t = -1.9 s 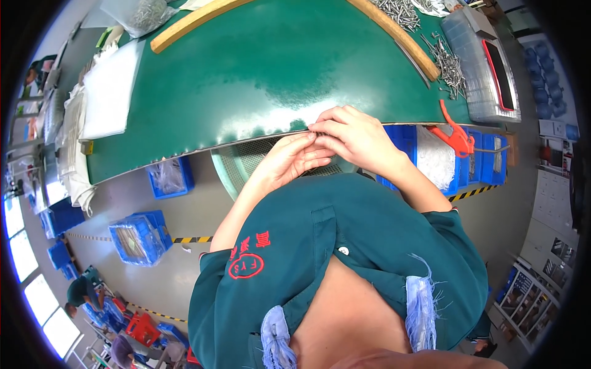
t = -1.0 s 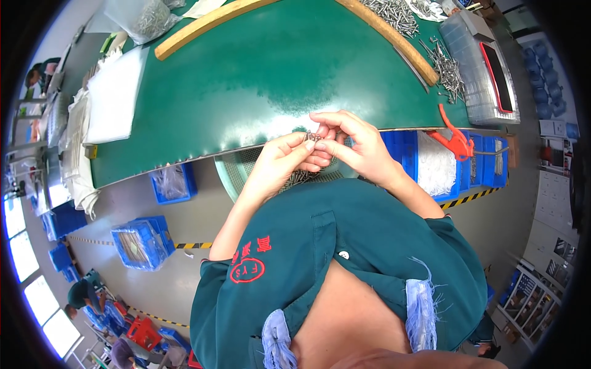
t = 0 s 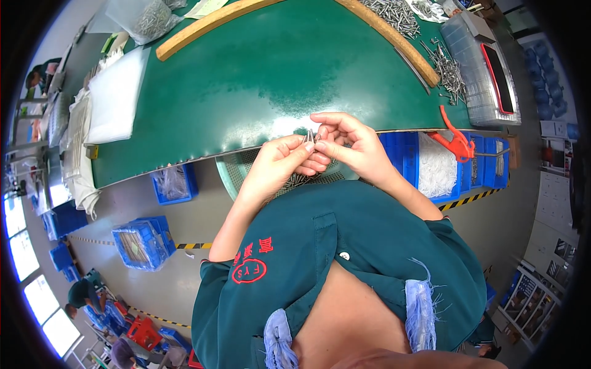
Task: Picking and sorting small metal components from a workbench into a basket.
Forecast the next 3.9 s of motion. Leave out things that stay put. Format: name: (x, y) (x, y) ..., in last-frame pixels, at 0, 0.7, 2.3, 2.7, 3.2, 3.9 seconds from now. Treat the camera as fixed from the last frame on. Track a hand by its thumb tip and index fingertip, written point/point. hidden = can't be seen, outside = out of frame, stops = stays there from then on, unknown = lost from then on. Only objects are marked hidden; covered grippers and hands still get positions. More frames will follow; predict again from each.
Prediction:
bunch of small metal pins: (311, 137) (294, 129) (298, 135) (298, 136) (303, 133) (285, 128)
left hand: (311, 143)/(320, 150) (293, 133)/(303, 135) (299, 137)/(308, 132) (301, 137)/(307, 133) (301, 136)/(310, 136) (286, 131)/(296, 128)
right hand: (321, 145)/(313, 119) outside (308, 135)/(297, 112) (309, 135)/(296, 110) (311, 122)/(301, 104) (308, 129)/(298, 126)

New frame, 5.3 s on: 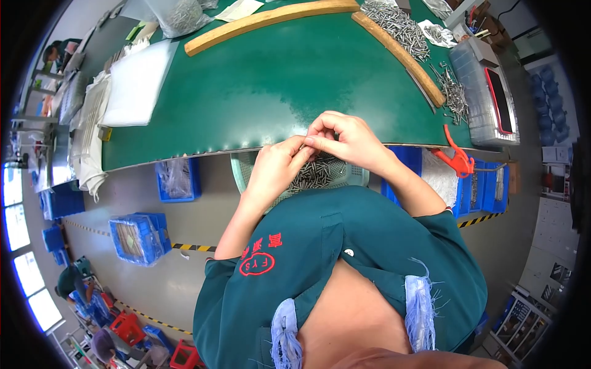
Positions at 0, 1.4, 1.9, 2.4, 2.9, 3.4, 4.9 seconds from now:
light green plastic basket: (301, 179) (296, 167) (293, 172) (282, 182) (281, 182) (283, 182) (294, 167)
slim metal tweezers: (422, 91) (401, 69) (492, 32) (482, 35) (480, 36) hidden hidden
left hand: (309, 150)/(310, 144) (249, 178)/(249, 169) (247, 183)/(246, 179) (247, 185)/(244, 181) (244, 187)/(243, 185) (248, 188)/(247, 186) (250, 189)/(249, 179)
right hand: (311, 140)/(314, 138) (395, 71)/(399, 68) (494, 20)/(496, 21) (489, 30)/(490, 31) (486, 27)/(484, 26) (477, 30)/(482, 31) (382, 32)/(390, 18)

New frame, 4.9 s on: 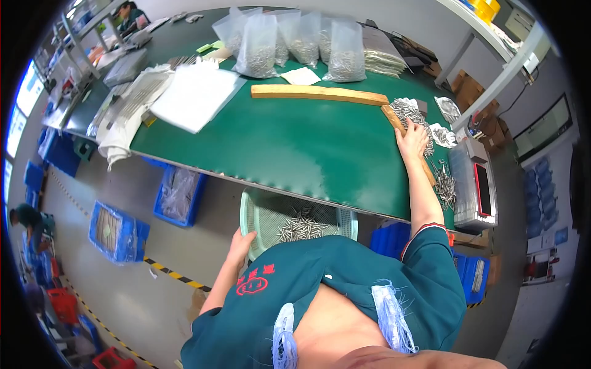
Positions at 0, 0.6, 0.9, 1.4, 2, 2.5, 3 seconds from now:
light green plastic basket: (298, 226) (292, 219) (267, 230) (222, 244) (280, 159) (399, 99) (409, 100)
left hand: (254, 233)/(254, 224) (248, 237)/(249, 226) (228, 257)/(228, 250) (191, 283)/(191, 274) (195, 232)/(208, 203) (222, 221)/(235, 212) (219, 240)/(226, 237)
right hand: (398, 130)/(408, 119) (356, 168)/(361, 151) (328, 231)/(327, 222) (273, 248)/(265, 218) (343, 189)/(329, 185) (415, 141)/(411, 138) (427, 119)/(423, 122)

